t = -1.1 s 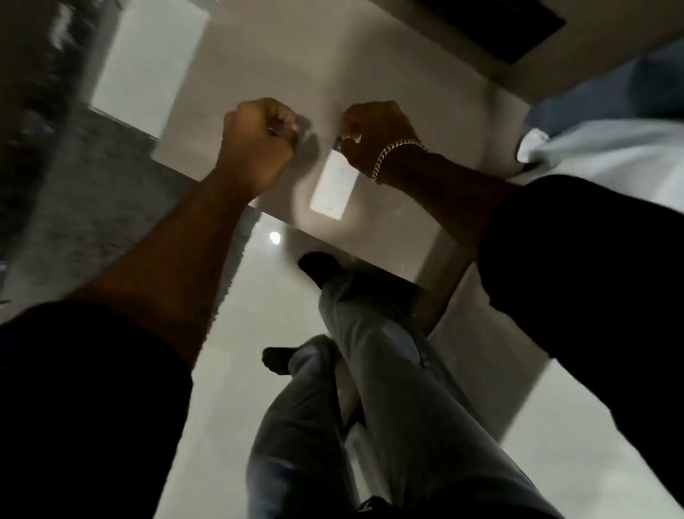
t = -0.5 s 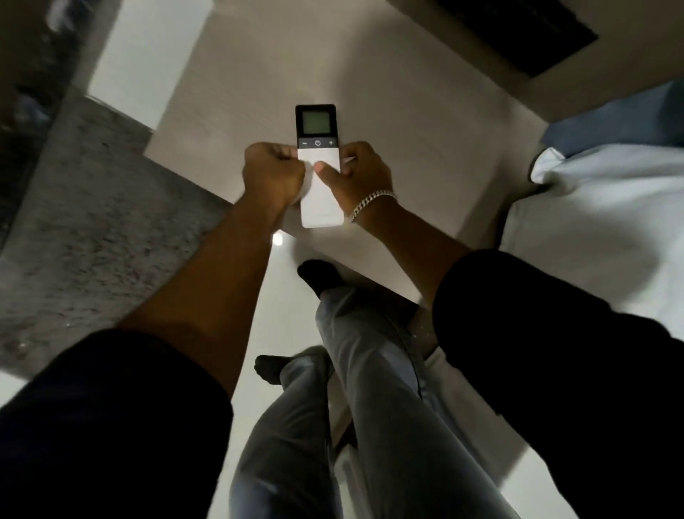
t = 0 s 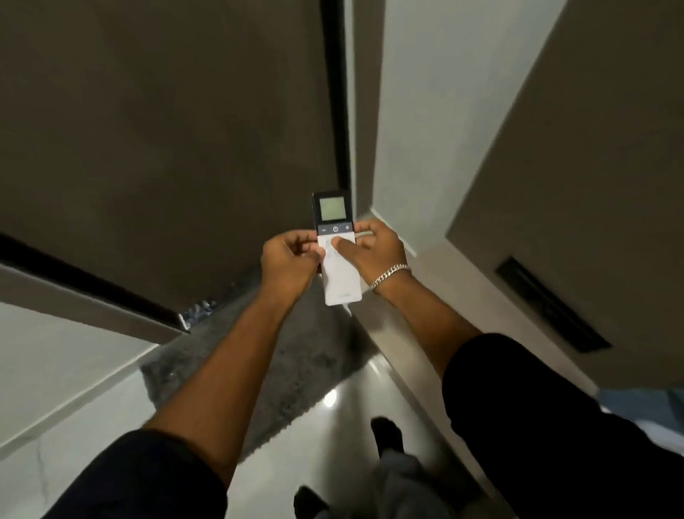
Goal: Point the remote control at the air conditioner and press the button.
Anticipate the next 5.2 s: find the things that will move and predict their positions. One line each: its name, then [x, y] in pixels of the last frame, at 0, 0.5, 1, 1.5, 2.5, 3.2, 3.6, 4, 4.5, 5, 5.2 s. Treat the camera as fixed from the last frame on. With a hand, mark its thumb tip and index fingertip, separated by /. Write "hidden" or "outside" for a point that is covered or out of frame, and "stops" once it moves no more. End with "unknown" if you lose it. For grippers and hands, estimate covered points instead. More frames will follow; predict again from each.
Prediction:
white air conditioner remote control with black top: [338, 248] hidden hidden hidden hidden hidden hidden hidden hidden hidden outside

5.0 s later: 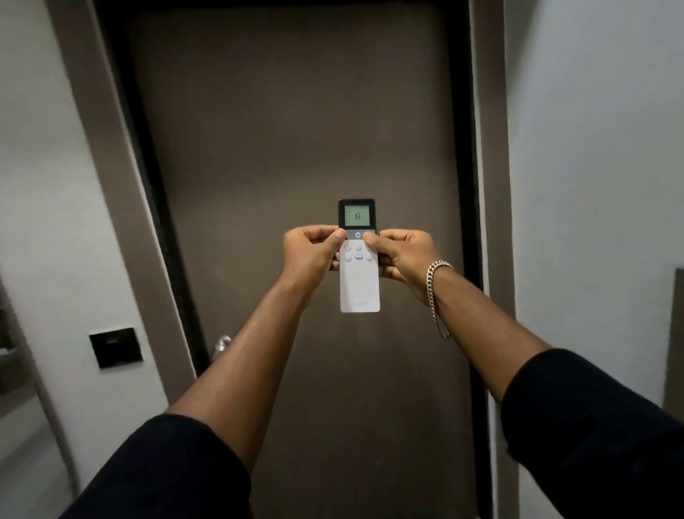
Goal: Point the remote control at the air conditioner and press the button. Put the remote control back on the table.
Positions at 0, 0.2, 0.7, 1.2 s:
white air conditioner remote control with black top: [359, 256] [416, 356] outside outside
left hand: [347, 244]/[349, 246] [409, 346]/[410, 347] outside outside
right hand: [369, 250]/[371, 256] [431, 353]/[432, 360] outside outside

